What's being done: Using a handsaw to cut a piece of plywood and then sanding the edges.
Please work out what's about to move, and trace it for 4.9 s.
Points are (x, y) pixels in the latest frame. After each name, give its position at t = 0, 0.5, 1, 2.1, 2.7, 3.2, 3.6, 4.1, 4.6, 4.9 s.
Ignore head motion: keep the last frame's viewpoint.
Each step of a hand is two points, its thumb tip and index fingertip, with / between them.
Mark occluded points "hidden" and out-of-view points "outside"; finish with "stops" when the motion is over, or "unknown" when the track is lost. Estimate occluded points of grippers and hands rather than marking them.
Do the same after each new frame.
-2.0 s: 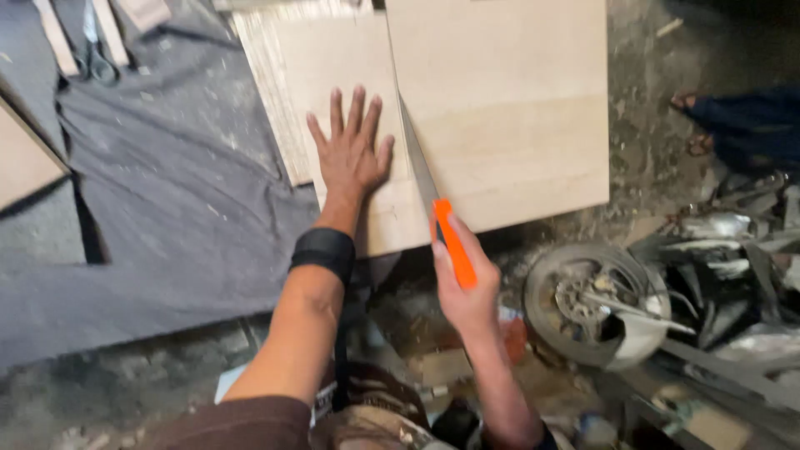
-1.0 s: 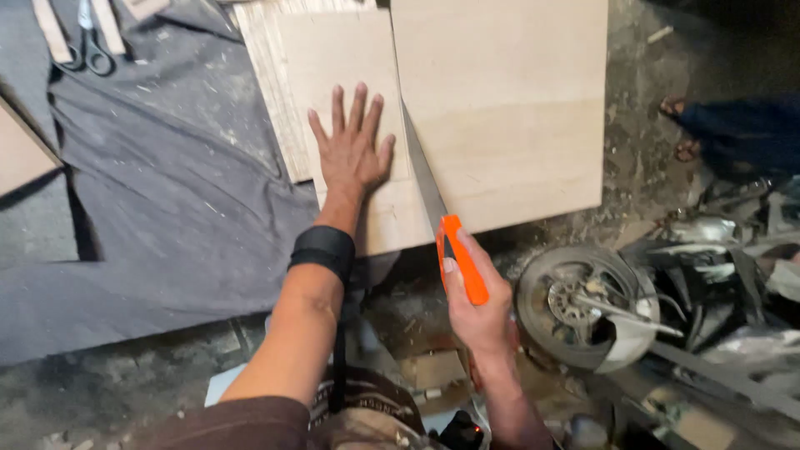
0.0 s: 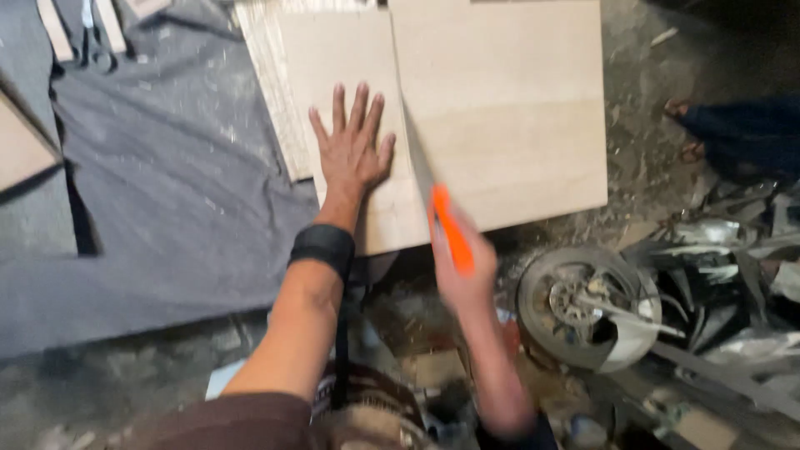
handsaw with orange handle: (435, 194) (440, 222) (446, 219) (438, 216) (410, 182) (613, 17) (706, 105) (600, 201) hidden hidden
large notched plywood sheet: (491, 119) (491, 119) (491, 119) (491, 119) (491, 119) (491, 119) (491, 119) (461, 130) (569, 102) (644, 9)
small rectangular plywood panel: (345, 98) (345, 98) (345, 98) (345, 98) (345, 98) (345, 98) (345, 98) (345, 98) (341, 83) (333, 74)
left hand: (389, 136)/(375, 93) (389, 130)/(375, 86) (391, 138)/(379, 95) (394, 141)/(384, 103) (394, 136)/(384, 95) (395, 141)/(383, 99) (394, 143)/(378, 102) (401, 136)/(383, 95) (413, 126)/(359, 101) (394, 82)/(330, 76)
right hand: (437, 236)/(444, 210) (450, 253)/(462, 224) (454, 251)/(464, 224) (441, 253)/(453, 224) (429, 181)/(435, 160) (705, 39)/outside (683, 119)/(686, 110) (568, 156)/(556, 163) (694, 125)/(667, 127) outside/(778, 24)

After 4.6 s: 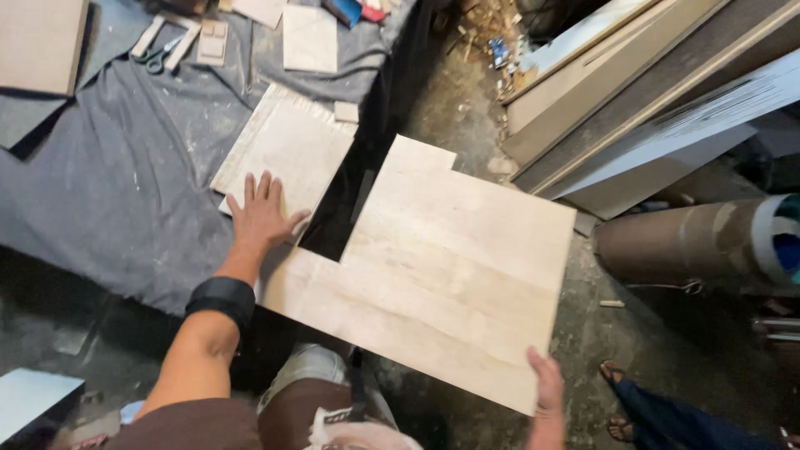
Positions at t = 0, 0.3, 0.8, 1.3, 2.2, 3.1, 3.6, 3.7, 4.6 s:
large notched plywood sheet: (444, 275) (501, 235) (621, 12) outside outside outside stops
small rectangular plywood panel: (288, 169) (293, 164) (301, 169) (279, 186) (279, 186) (300, 193) (304, 181) (297, 166) (358, 71)
blue-backed sandpaper piece: (344, 10) (344, 10) (344, 10) (344, 10) (344, 10) (344, 10) (344, 10) (343, 10) (384, 1)
left hand: (305, 215)/(279, 178) (311, 181)/(272, 155) (300, 138)/(263, 121) outside outside (328, 133)/(266, 133) (276, 120)/(267, 134) (267, 102)/(263, 111) outside
right hand: (532, 348)/(518, 342) (615, 299)/(595, 294) (751, 59)/(723, 63) outside outside outside (371, 6)/outside (354, 26)/outside outside

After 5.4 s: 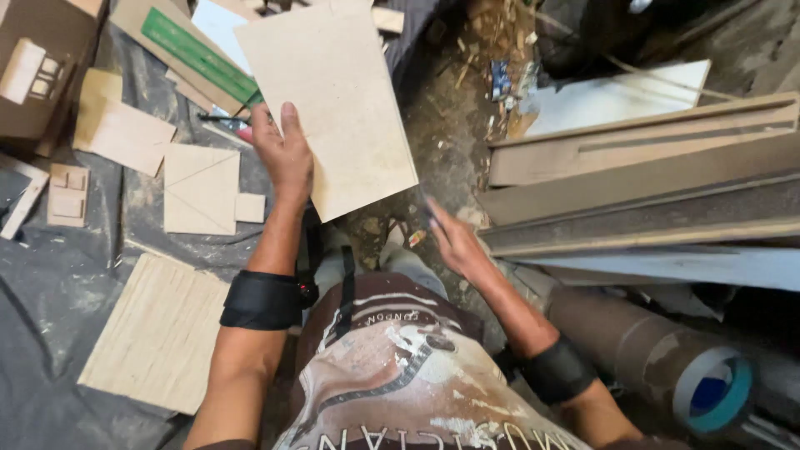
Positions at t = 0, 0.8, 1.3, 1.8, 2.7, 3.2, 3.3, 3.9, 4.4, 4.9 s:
small rectangular plywood panel: (329, 110) (501, 157) (290, 190) (67, 304) (6, 285) (52, 301) (31, 302) (26, 323) (32, 314) (46, 324)
blue-backed sandpaper piece: (428, 210) (489, 151) (387, 172) (264, 162) (248, 166) (281, 163) (255, 156) (63, 237) (133, 212) (184, 213)
left hand: (288, 105)/(285, 106) (391, 131)/(388, 131) (244, 172)/(246, 157) (146, 237)/(211, 225) (69, 323)/(69, 311) (127, 299)/(111, 283) (121, 292)/(101, 275) (134, 280)/(85, 265) (135, 283)/(92, 267) (142, 292)/(107, 277)
right hand: (433, 216)/(432, 191) (500, 167)/(498, 140) (391, 207)/(387, 161) (182, 147)/(175, 132) (182, 138)/(187, 131) (252, 175)/(263, 149) (223, 167)/(225, 147) (68, 261)/(20, 244) (115, 236)/(74, 222) (163, 214)/(150, 198)

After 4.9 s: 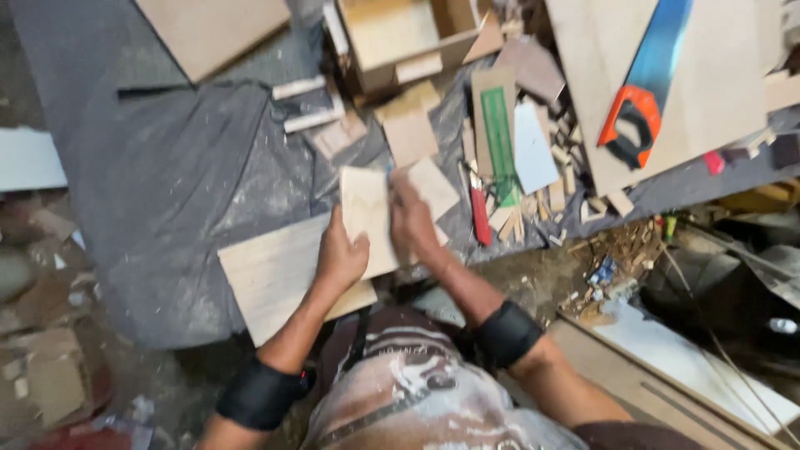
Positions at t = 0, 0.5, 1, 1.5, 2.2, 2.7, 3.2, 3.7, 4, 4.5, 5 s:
small rectangular plywood panel: (372, 222) (383, 212) (380, 203) (380, 205) (412, 213) (374, 232) (379, 234) (378, 234) (375, 233) (392, 232) (569, 348)
blue-backed sandpaper piece: (398, 188) (421, 174) (393, 168) (397, 171) (442, 90) (396, 150) (416, 172) (402, 165) (404, 172) (506, 243) (607, 348)
left hand: (364, 227)/(350, 197) (366, 219)/(345, 189) (368, 214)/(351, 182) (369, 217)/(351, 184) (391, 200)/(397, 177) (381, 208)/(376, 200) (387, 208)/(382, 202) (387, 208)/(380, 203) (383, 209)/(374, 203) (403, 211)/(405, 196) (575, 336)/(587, 320)
right hand: (404, 184)/(404, 167) (413, 184)/(410, 163) (403, 183)/(402, 162) (394, 186)/(393, 163) (455, 99)/(456, 90) (412, 164)/(402, 142) (418, 172)/(407, 155) (408, 188)/(402, 163) (410, 193)/(407, 166) (506, 247)/(512, 242) (592, 358)/(596, 344)

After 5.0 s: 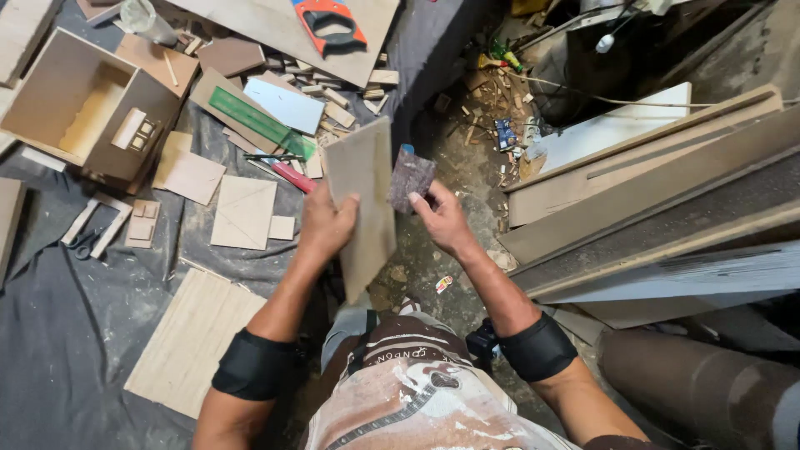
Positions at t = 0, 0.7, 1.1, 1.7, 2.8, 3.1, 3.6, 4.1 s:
small rectangular plywood panel: (362, 206) (408, 246) (285, 261) (215, 260) (207, 207) (246, 211) (230, 245) (188, 225)
blue-backed sandpaper piece: (410, 181) (468, 197) (312, 176) (257, 177) (311, 203) (338, 188) (283, 191) (343, 187)
left hand: (351, 194)/(352, 177) (398, 240)/(403, 216) (281, 248)/(285, 231) (202, 254)/(204, 233) (153, 188)/(165, 175) (163, 206)/(183, 188) (194, 240)/(207, 231) (144, 237)/(148, 229)
right hand: (408, 198)/(403, 187) (451, 207)/(459, 187) (321, 210)/(304, 174) (271, 201)/(255, 167) (313, 209)/(314, 187) (326, 191)/(342, 189) (304, 205)/(282, 183) (337, 214)/(330, 188)

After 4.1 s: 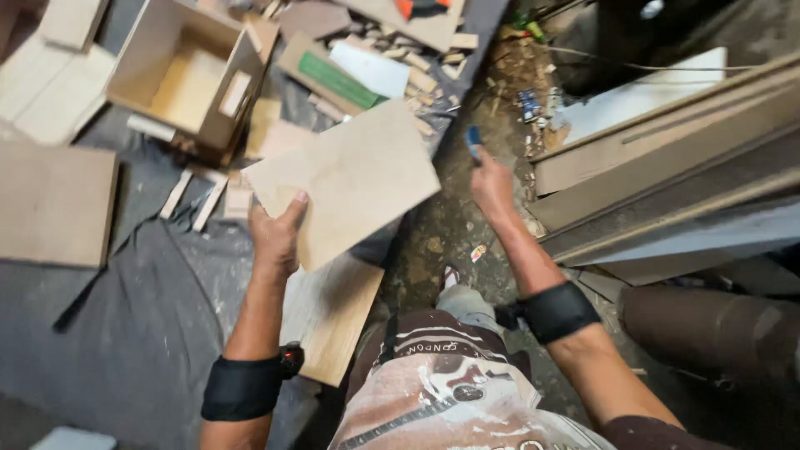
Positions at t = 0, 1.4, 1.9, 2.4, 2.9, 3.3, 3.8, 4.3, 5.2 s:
small rectangular plywood panel: (344, 184) (294, 255) (302, 248) (315, 224) (342, 254) (374, 214) (368, 220) (368, 213) (368, 204)
blue-backed sandpaper piece: (475, 144) (303, 193) (270, 242) (402, 164) (398, 183) (416, 160) (400, 175) (361, 199) (357, 202)
left hand: (307, 195)/(303, 188) (272, 266)/(267, 264) (275, 272)/(270, 270) (278, 263)/(269, 250) (336, 230)/(337, 217) (371, 224)/(369, 204) (369, 225)/(370, 207) (362, 227)/(362, 206) (360, 221)/(358, 210)
right hand: (468, 171)/(458, 146) (309, 205)/(304, 198) (293, 237)/(280, 229) (390, 180)/(385, 182) (399, 189)/(383, 179) (437, 190)/(418, 163) (412, 209)/(386, 183) (400, 213)/(368, 191) (388, 217)/(362, 192)

